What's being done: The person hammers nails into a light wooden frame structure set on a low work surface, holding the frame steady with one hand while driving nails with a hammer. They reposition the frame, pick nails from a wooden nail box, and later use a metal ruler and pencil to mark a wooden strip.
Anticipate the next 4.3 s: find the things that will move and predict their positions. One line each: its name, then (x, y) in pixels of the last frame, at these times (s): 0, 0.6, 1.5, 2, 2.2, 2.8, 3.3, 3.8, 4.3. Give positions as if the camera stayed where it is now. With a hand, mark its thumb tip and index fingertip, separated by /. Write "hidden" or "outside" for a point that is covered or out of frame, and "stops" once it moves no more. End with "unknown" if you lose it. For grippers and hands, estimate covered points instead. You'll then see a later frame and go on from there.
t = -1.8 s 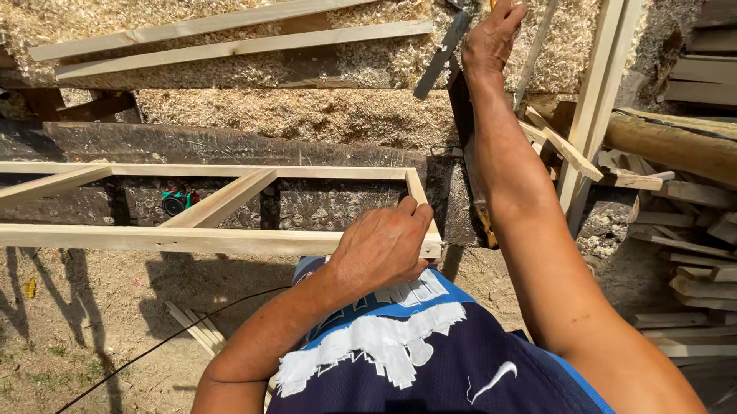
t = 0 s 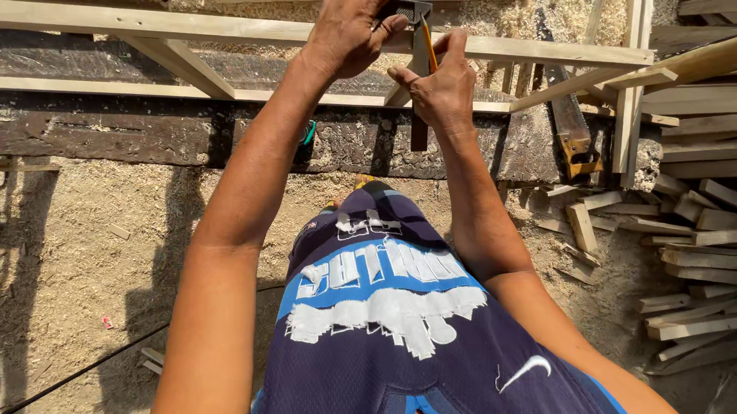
light wooden frame: (288, 34) (297, 36) (304, 34) (298, 32) (307, 34) (333, 38) (333, 38) (304, 34) (301, 35)
metal try square: (420, 69) (405, 78) (400, 79) (402, 78) (373, 74) (288, 63) (185, 71) (214, 70) (211, 74)
orange pencil: (430, 48) (493, 31) (451, 84) (445, 66) (452, 79) (444, 79) (225, 57) (151, 62) (147, 65)
right hand: (390, 71)/(438, 50) (485, 18)/(459, 30) (435, 68)/(439, 52) (430, 51)/(432, 31) (431, 71)/(430, 61) (420, 61)/(420, 44) (193, 42)/(188, 29) (131, 47)/(116, 21) (129, 48)/(117, 26)

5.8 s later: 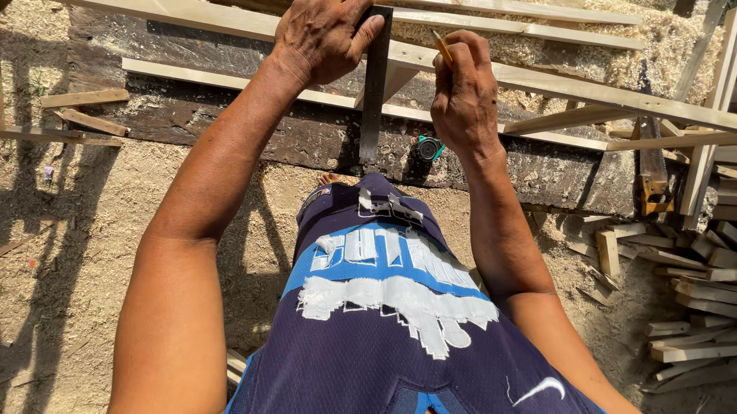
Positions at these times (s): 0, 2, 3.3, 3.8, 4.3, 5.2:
light wooden frame: (507, 76) (490, 233) hidden (355, 34) (340, 20) (381, 28)
metal try square: hidden (429, 229) hidden (446, 104) (473, 79) (494, 85)
orange pencil: (442, 48) outside hidden (581, 82) (565, 64) (561, 108)
right hand: (437, 64)/(437, 57) (735, 285)/outside unknown

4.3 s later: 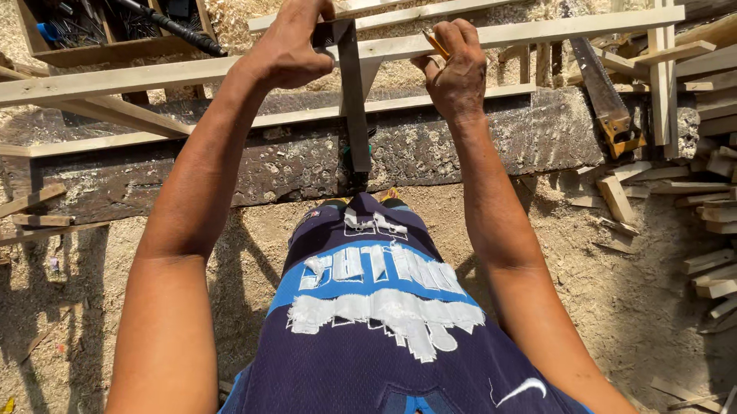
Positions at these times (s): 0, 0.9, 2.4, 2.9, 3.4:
light wooden frame: (207, 71) (243, 67) (245, 67) (265, 63) (284, 59)
metal try square: (351, 86) (374, 86) (377, 87) (314, 93) (250, 99)
orange pencil: (436, 45) (426, 94) (414, 78) (428, 95) (389, 102)
left hand: (331, 59)/(326, 22) (372, 34)/(359, 18) (373, 35)/(359, 29) unknown
right hand: (419, 54)/(434, 30) (410, 81)/(409, 63) (396, 71)/(389, 50) (406, 96)/(402, 87) (365, 97)/(360, 81)

